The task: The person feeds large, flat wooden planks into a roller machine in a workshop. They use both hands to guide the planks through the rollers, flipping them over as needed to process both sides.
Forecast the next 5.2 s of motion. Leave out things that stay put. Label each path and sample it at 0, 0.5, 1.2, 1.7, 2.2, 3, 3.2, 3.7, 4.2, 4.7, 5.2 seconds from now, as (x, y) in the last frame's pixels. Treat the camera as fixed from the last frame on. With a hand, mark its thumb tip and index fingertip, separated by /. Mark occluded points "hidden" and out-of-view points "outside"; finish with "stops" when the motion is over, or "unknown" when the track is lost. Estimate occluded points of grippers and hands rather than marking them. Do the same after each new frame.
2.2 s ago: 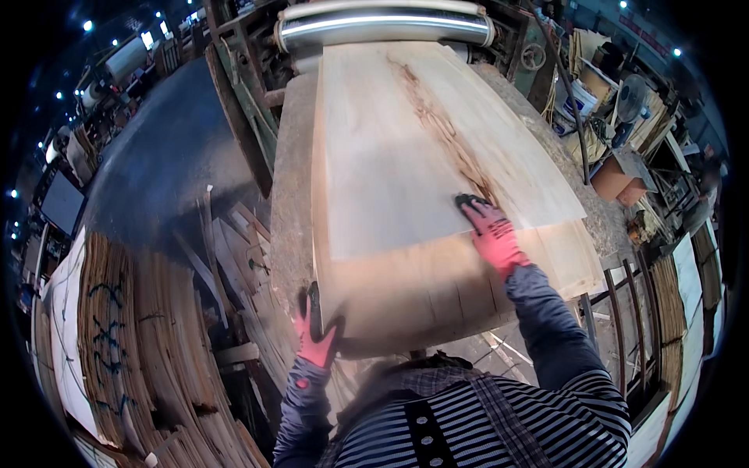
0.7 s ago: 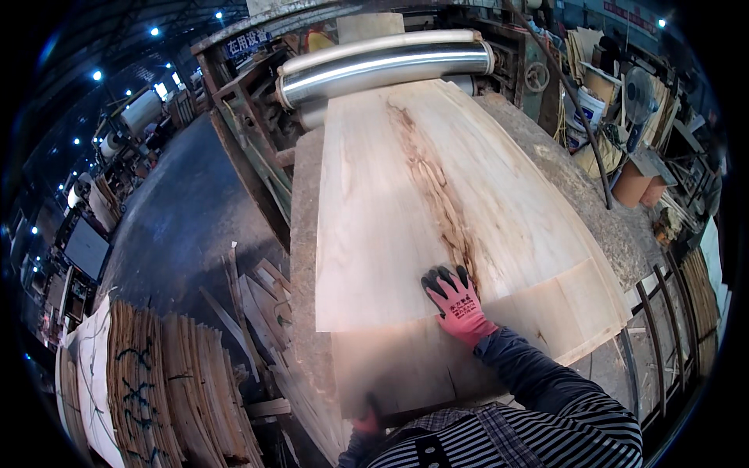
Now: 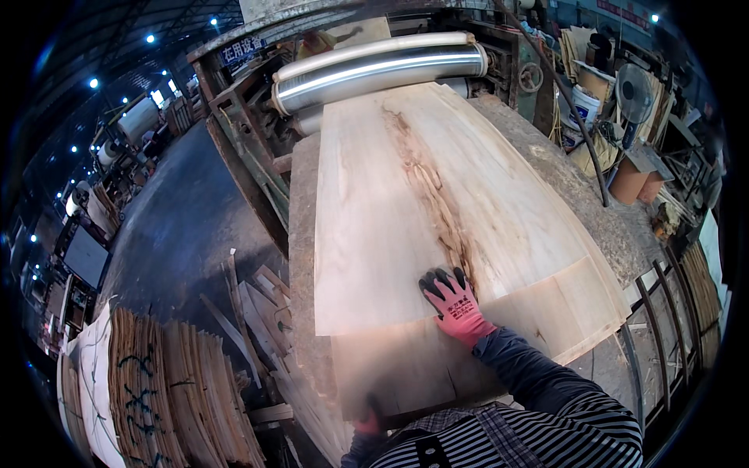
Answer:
left hand: (369, 397)/(368, 389) (369, 397)/(369, 390) (367, 399)/(362, 392) (372, 399)/(372, 389) (393, 419)/(367, 399) (374, 395)/(368, 389) (371, 396)/(369, 389) stops

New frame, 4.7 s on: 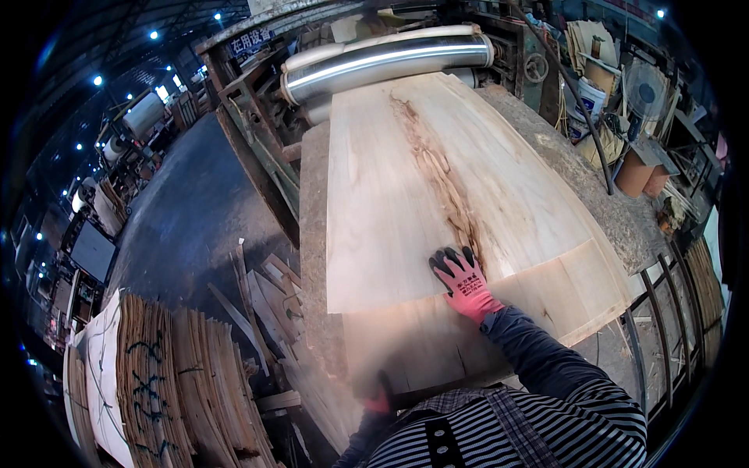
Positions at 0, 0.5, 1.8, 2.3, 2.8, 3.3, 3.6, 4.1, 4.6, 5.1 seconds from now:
veneer sheet with wide brown streak: (433, 177) (433, 177) (433, 177) (433, 177) (433, 177) (433, 177) (440, 179) (428, 173) (422, 156) (409, 134)
left hand: (382, 377)/(378, 370) (378, 379)/(376, 371) (382, 373)/(380, 369) (376, 377)/(368, 369) (367, 378)/(363, 373) (379, 378)/(382, 370) (387, 383)/(384, 373) (391, 395)/(376, 379) (385, 396)/(373, 381) (381, 404)/(369, 390)
right hand: (445, 294)/(437, 268) (445, 293)/(437, 267) (445, 294)/(437, 268) (447, 294)/(437, 270) (445, 295)/(436, 269) (446, 287)/(437, 256) (485, 284)/(475, 256) (491, 275)/(479, 245) (483, 243)/(475, 214) (447, 199)/(442, 177)

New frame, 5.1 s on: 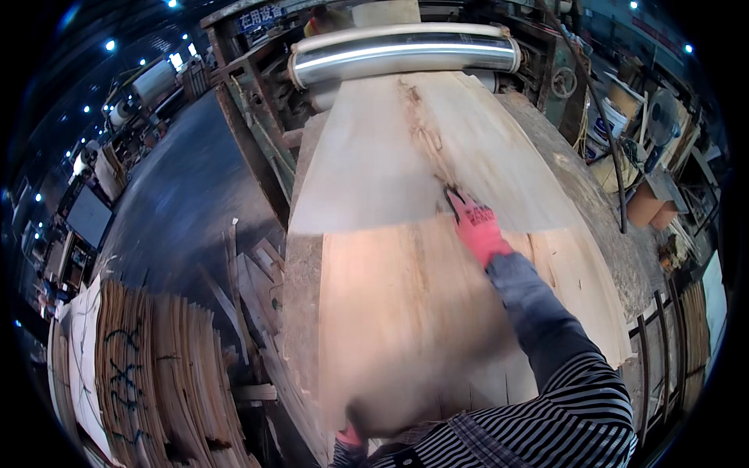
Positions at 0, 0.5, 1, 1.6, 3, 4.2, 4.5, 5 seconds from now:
veneer sheet with wide brown streak: (421, 143) (386, 163) hidden hidden hidden hidden hidden hidden
veneer sheet with thin reddish streak: (439, 287) (434, 284) (414, 312) (440, 150) hidden hidden hidden hidden
pale veneer sheet with knots: hidden hidden hidden (446, 306) (433, 209) hidden hidden hidden
pale veneer sheet with notched edge: hidden hidden hidden hidden (435, 367) (439, 340) (453, 219) (444, 182)
left hand: (354, 419)/(344, 404) (397, 415)/(401, 391) (355, 413)/(337, 392) (342, 410)/(342, 397) (341, 415)/(328, 395) (334, 415)/(314, 396) (338, 417)/(317, 395) (336, 425)/(316, 401)
right hand: (454, 220)/(453, 193) (487, 424)/(482, 386) (559, 445)/(585, 416) (474, 230)/(475, 204) (499, 293)/(497, 267) (542, 426)/(542, 395) (506, 313)/(502, 284) (451, 330)/(449, 290)

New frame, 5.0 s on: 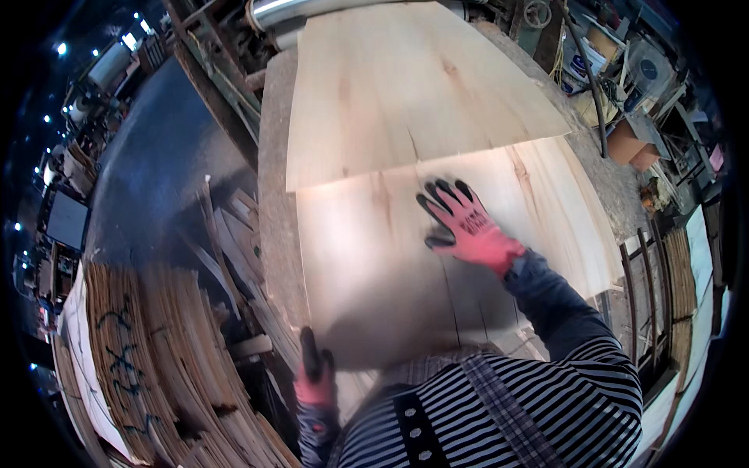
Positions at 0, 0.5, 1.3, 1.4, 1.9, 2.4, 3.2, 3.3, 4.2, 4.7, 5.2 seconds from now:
pale veneer sheet with notched edge: (398, 88) (398, 88) (398, 88) (398, 88) (409, 74) (410, 91) (401, 83) (411, 74) (462, 27) outside hidden
pale veneer sheet with knots: (421, 240) (425, 266) (459, 249) (458, 247) (437, 273) (437, 273) (437, 273) (437, 273) (437, 273) (437, 273) (491, 196)
left hand: (330, 361)/(305, 337) (278, 314)/(286, 281) (350, 328)/(337, 316) (351, 327)/(340, 312) (345, 359)/(348, 335) (343, 345)/(342, 335) (346, 346)/(348, 335) (345, 342)/(348, 330) (343, 332)/(343, 323) (341, 334)/(344, 323) (345, 359)/(319, 329)
right hand: (435, 241)/(429, 198) (509, 316)/(510, 285) (526, 328)/(517, 304) (516, 323)/(505, 301) (461, 160)/(459, 130) (493, 207)/(476, 182) (492, 198)/(474, 168) (490, 183)/(474, 155) (505, 102)/(506, 77) (484, 325)/(492, 276) (478, 355)/(485, 315)

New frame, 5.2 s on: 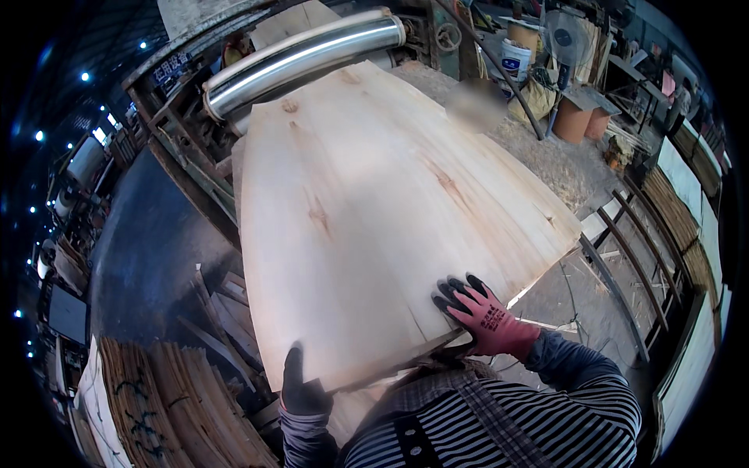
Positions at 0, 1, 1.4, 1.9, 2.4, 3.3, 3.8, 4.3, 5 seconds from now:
pale veneer sheet with knots: (380, 197) (316, 120) (285, 104) (285, 104) hidden hidden hidden hidden hidden
streaked veneer sheet with split end: hidden (388, 254) (388, 254) (353, 216) (351, 189) (341, 157) (358, 167) (350, 151) (349, 157)
left hand: (333, 369)/(304, 345) (355, 384)/(349, 375) (355, 377)/(350, 367) (313, 378)/(311, 351) (267, 363)/(269, 338) (329, 369)/(304, 351) (323, 372)/(320, 359) (327, 380)/(321, 365) (323, 371)/(323, 366)
right hand: (458, 345)/(449, 306) (382, 180)/(371, 161) (404, 254)/(391, 218) (504, 317)/(494, 288) (467, 267)/(447, 229) (410, 220)/(400, 198) (430, 258)/(416, 235) (395, 217)/(384, 197) (407, 234)/(393, 212)

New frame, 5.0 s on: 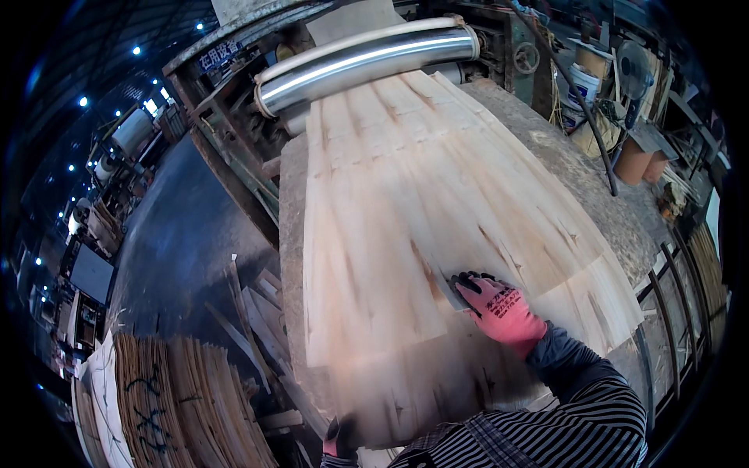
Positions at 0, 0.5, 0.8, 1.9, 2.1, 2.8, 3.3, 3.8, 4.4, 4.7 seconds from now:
streaked veneer sheet with split end: (419, 205) (420, 208) (418, 209) (421, 209) (418, 209) (404, 189) (400, 156) hidden hidden hidden
streaked veneer sheet with small cracks: (445, 377) (445, 377) (445, 377) (445, 377) (445, 377) (445, 377) (445, 377) (394, 361) (381, 350) (386, 219)
left hand: (349, 422)/(350, 415) (349, 423)/(348, 416) (348, 422)/(347, 415) (349, 421)/(348, 415) (349, 421)/(348, 416) (350, 421)/(349, 415) (349, 420)/(351, 414) (314, 429)/(319, 408) (392, 435)/(373, 417) (385, 433)/(358, 413)
right hand: (472, 311)/(462, 284) (470, 323)/(460, 295) (470, 323)/(460, 298) (470, 327)/(460, 301) (470, 324)/(460, 298) (446, 283)/(436, 259) (432, 229)/(427, 205) (521, 402)/(510, 373) (531, 396)/(514, 372) (476, 284)/(459, 262)

